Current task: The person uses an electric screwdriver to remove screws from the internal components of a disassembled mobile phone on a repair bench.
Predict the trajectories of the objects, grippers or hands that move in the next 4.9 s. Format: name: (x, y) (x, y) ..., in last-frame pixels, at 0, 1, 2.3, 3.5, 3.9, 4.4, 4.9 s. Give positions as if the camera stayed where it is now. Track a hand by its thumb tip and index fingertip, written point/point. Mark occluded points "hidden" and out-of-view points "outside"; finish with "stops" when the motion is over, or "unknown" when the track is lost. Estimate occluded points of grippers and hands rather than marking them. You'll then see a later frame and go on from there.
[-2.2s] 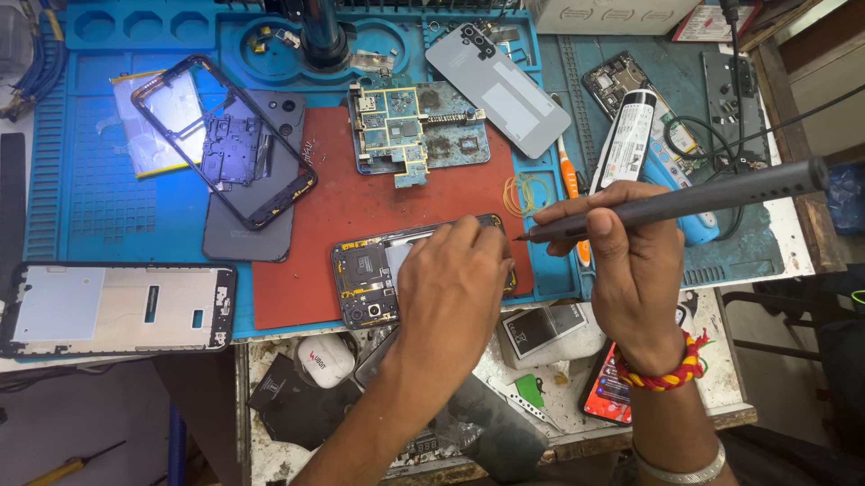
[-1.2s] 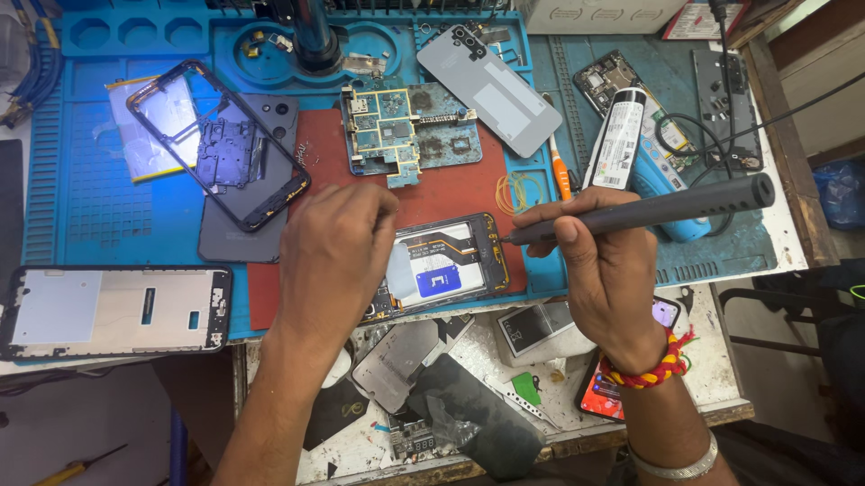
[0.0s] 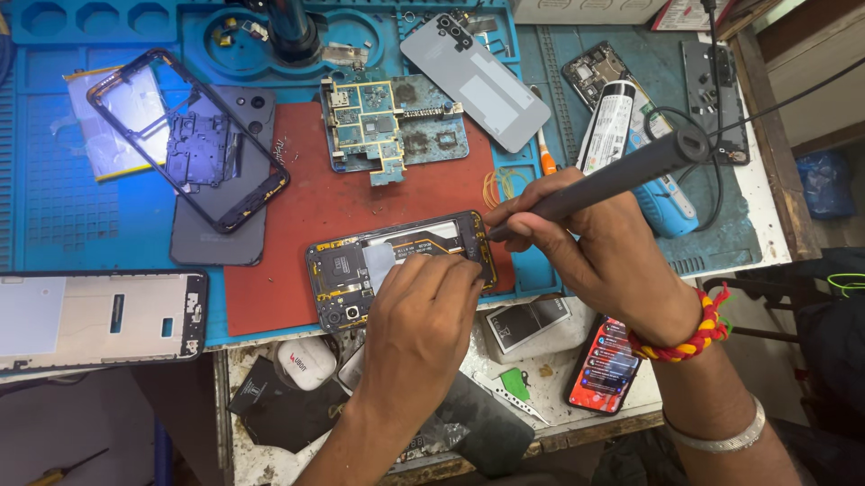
dark grey electric screwdriver: (603, 184) (620, 188) (640, 233) (629, 253) (636, 258) (632, 260) (643, 254)
left hand: (478, 286)/(474, 270) (478, 255)/(463, 247) (467, 257)/(466, 239) (502, 278)/(473, 242) (434, 208)/(429, 207) (360, 207)/(356, 194) (479, 285)/(478, 280)
right hand: (518, 218)/(506, 220) (539, 213)/(525, 208) (567, 244)/(570, 238) (545, 272)/(547, 259) (550, 272)/(552, 260) (546, 272)/(550, 260) (559, 268)/(564, 253)

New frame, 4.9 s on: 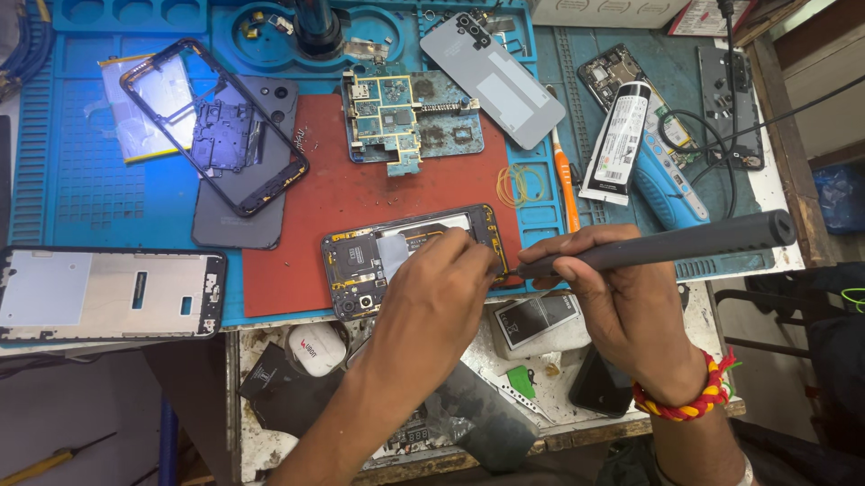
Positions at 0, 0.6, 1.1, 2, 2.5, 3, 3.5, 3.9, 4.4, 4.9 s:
dark grey electric screwdriver: (651, 248) (655, 230) (684, 187) (674, 212) (650, 238) (644, 252) (683, 242) (568, 248) (490, 235) (412, 233)
left hand: (488, 275)/(487, 270) (488, 282)/(484, 270) (501, 279)/(493, 274) (488, 280)/(489, 273) (487, 284)/(483, 272) (485, 284)/(488, 272) (482, 288)/(491, 273) (370, 197)/(368, 191) (350, 205)/(347, 197) (275, 265)/(274, 251)
right hand: (567, 261)/(573, 246) (595, 241)/(591, 232) (629, 195)/(619, 189) (607, 216)/(601, 206) (577, 245)/(579, 234) (571, 262)/(572, 241) (642, 240)/(637, 231) (509, 255)/(515, 233) (427, 251)/(437, 229) (353, 283)/(350, 265)

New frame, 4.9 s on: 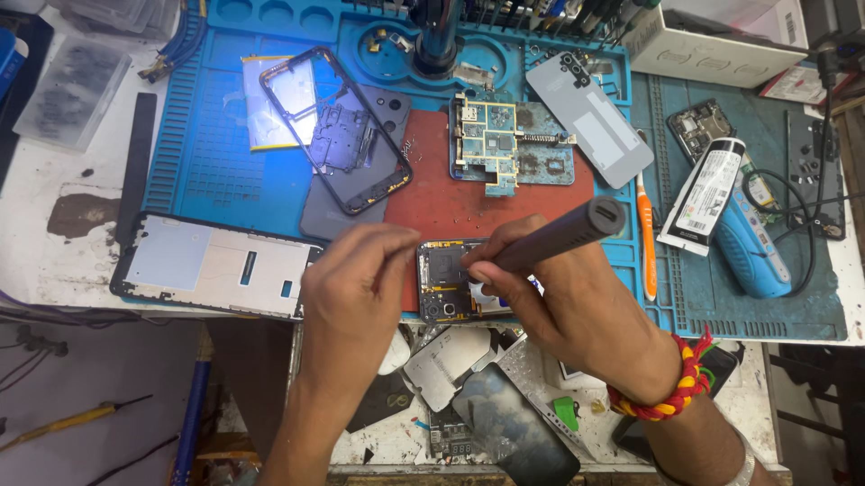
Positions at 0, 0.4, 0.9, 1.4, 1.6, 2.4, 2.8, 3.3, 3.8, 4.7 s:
dark grey electric screwdriver: (549, 243) (589, 249) (595, 243) (604, 247) (608, 248) (619, 235) (637, 231) (608, 231) (549, 194) (514, 183)
left hand: (407, 249)/(410, 235) (459, 273)/(454, 262) (462, 275)/(460, 262) (470, 277)/(466, 267) (469, 279)/(465, 269) (477, 279)/(466, 268) (473, 258)/(458, 254) (458, 216)/(454, 206) (447, 253)/(439, 243) outside/(645, 430)
right hand: (481, 279)/(482, 261) (511, 270)/(519, 248) (520, 267)/(533, 246) (529, 266)/(542, 246) (531, 266)/(541, 246) (560, 247)/(562, 234) (580, 234)/(585, 221) (535, 234)/(547, 214) (478, 234)/(492, 219) (472, 238)/(477, 217)

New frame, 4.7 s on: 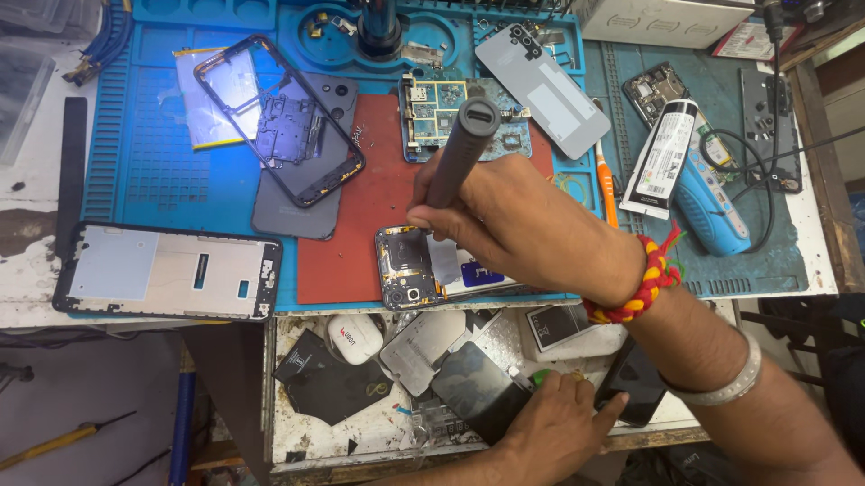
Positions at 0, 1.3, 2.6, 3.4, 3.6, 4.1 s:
dark grey electric screwdriver: (456, 162) (450, 160) (476, 154) (779, 248) (802, 332) (720, 392)
left hand: (603, 455)/(622, 397) (632, 452)/(639, 388) (592, 410)/(582, 389) (415, 226)/(412, 226) (413, 227)/(415, 222) (429, 227)/(418, 225)
right hand: (418, 222)/(423, 201) (411, 223)/(416, 208) (426, 213)/(438, 206) (722, 259)/(722, 241) (730, 343)/(721, 344) (675, 388)/(698, 378)

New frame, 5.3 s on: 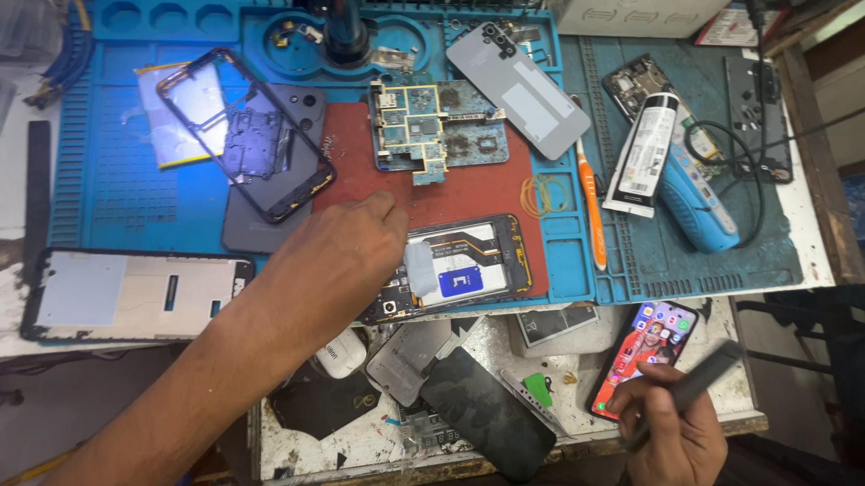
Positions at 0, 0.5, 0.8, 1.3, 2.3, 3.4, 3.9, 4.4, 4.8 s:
dark grey electric screwdriver: (689, 387) (493, 257) (495, 252) (496, 256) (409, 258) (377, 245) (372, 256) (372, 259) (379, 262)
left hand: (368, 246)/(382, 234) (329, 255)/(318, 225) (368, 341)/(319, 231) (378, 335)/(335, 225) (373, 330)/(332, 227) outside/(601, 430) (624, 425)/(627, 354) (650, 424)/(660, 352) (654, 449)/(658, 377)
right hand: (654, 387)/(645, 363) (438, 271)/(467, 240) (433, 273)/(461, 237) (432, 276)/(460, 235) (358, 313)/(377, 291) (356, 316)/(373, 284) (359, 327)/(387, 292) (363, 323)/(393, 286) (364, 325)/(388, 293)

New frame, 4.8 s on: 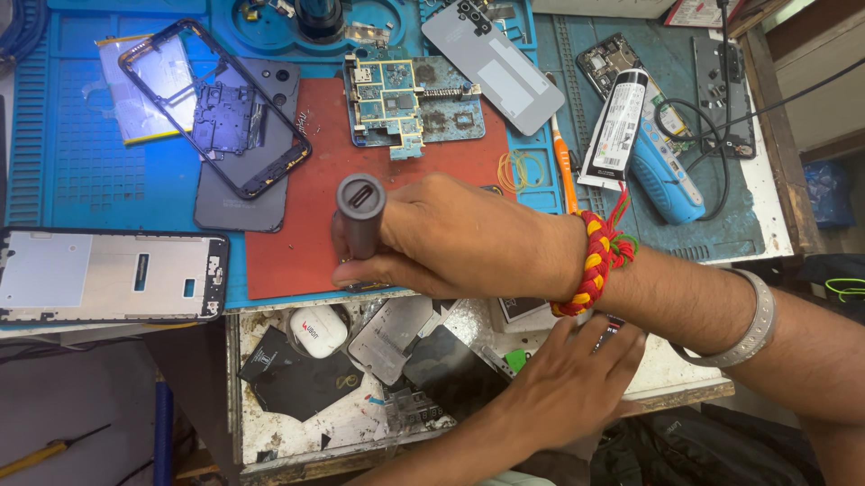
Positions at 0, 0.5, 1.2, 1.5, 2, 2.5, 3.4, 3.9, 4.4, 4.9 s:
dark grey electric screwdriver: (361, 227) (407, 223) (374, 221) (376, 221) (395, 229) (399, 217) (488, 213) (495, 224) (490, 237) (495, 232)
left hand: (630, 410)/(633, 341) (355, 335)/(337, 323) (583, 433)/(599, 406) (587, 440)/(592, 394) (566, 464)/(559, 434) (326, 280)/(322, 263) (360, 271)/(337, 267) (361, 270)/(340, 263) (339, 188)/(330, 176) (367, 274)/(367, 262)
right hand: (347, 290)/(371, 259) (358, 290)/(361, 256) (354, 281)/(371, 253) (358, 280)/(372, 253) (364, 292)/(370, 251) (355, 286)/(362, 251) (421, 253)/(420, 243) (419, 267)/(428, 243) (412, 283)/(418, 262) (422, 279)/(425, 250)

